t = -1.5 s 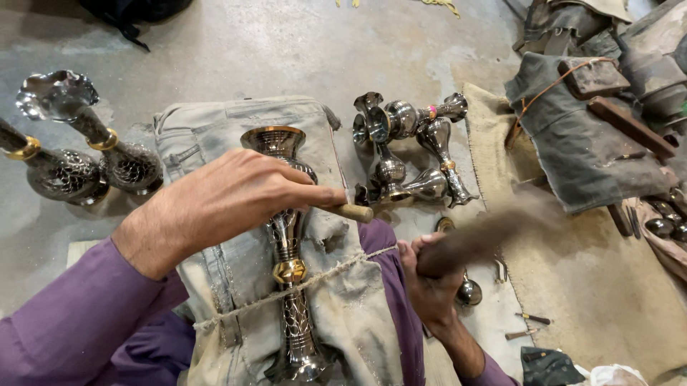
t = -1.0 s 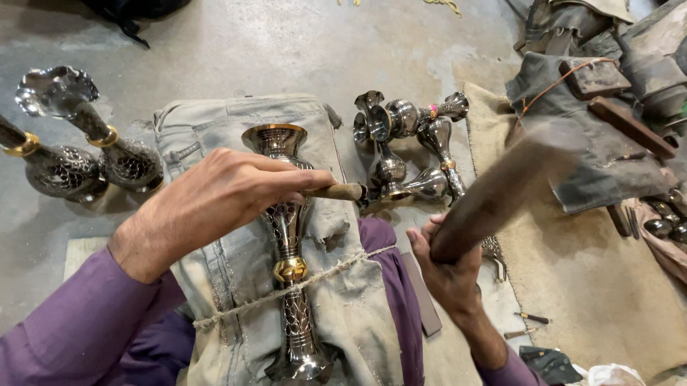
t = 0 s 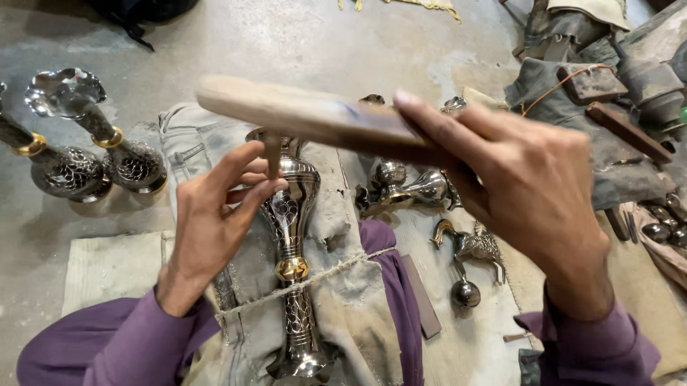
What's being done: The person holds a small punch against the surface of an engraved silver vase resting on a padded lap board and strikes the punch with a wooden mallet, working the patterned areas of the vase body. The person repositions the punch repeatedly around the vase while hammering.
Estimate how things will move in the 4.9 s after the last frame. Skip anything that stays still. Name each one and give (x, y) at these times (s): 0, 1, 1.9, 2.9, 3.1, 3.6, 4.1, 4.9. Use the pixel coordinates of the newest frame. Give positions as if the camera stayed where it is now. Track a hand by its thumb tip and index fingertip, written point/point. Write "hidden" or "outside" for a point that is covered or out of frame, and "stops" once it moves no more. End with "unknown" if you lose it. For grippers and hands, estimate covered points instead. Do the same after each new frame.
small engraving punch: (273, 158) (282, 165) (302, 173) (301, 182) (303, 177) (301, 174) (308, 183) (231, 190)
long wooden mallet stick: (349, 123) (371, 77) (390, 158) (397, 164) (390, 168) (396, 157) (386, 177) (450, 247)
left hand: (275, 179)/(270, 139) (280, 194)/(275, 151) (292, 193)/(301, 155) (287, 204)/(298, 166) (284, 201)/(293, 160) (288, 197)/(295, 154) (298, 204)/(311, 166) (250, 224)/(231, 182)
right hand: (445, 149)/(419, 101) (403, 163)/(424, 92) (447, 183)/(434, 138) (451, 182)/(451, 139) (452, 194)/(435, 147) (448, 208)/(445, 144) (445, 208)/(439, 161) (359, 288)/(373, 273)

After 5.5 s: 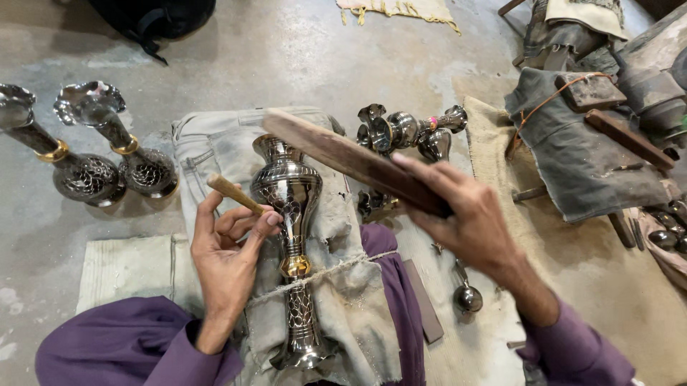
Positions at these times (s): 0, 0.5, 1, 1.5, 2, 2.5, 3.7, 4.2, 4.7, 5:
small engraving punch: (238, 196) (249, 200) (255, 201) (248, 206) (247, 205) (249, 209) (291, 193) (326, 208) (318, 207) (331, 222)
long wooden mallet stick: (363, 164) (364, 146) (319, 102) (328, 115) (336, 129) (340, 127) (347, 127) (395, 182) (500, 232) (457, 244)
left hand: (267, 218)/(232, 187) (274, 223)/(254, 190) (276, 224)/(257, 188) (274, 226)/(247, 199) (277, 223)/(246, 202) (275, 221)/(243, 205) (292, 223)/(286, 184) (309, 235)/(324, 195) (304, 231)/(317, 193) (308, 240)/(333, 211)
right hand: (409, 212)/(405, 158) (394, 167)/(364, 128) (376, 124)/(327, 85) (347, 108)/(297, 94) (369, 137)/(325, 103) (342, 115)/(275, 102) (403, 171)/(372, 123) (426, 213)/(420, 169) (417, 272)/(437, 245) (370, 292)/(380, 279)

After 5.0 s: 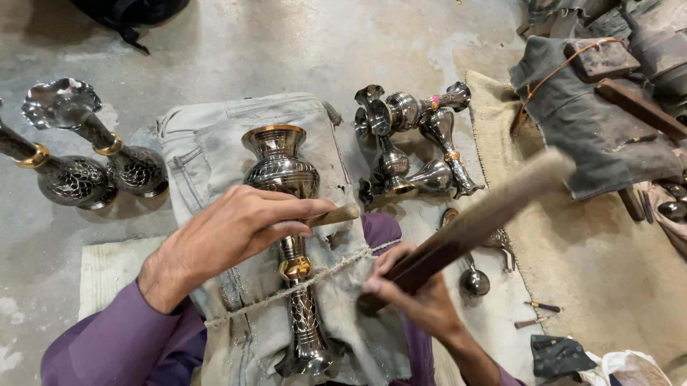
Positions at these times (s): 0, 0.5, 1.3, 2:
small engraving punch: (331, 217) (335, 238) (313, 231) (338, 200)
long wooden mallet stick: (464, 232) (459, 270) (386, 254) (459, 215)
left hand: (308, 237)/(332, 205) (291, 238)/(341, 224) (290, 231)/(324, 228) (315, 223)/(340, 190)
right hand: (375, 284)/(384, 270) (425, 255)/(441, 245) (411, 266)/(424, 253) (388, 268)/(398, 257)

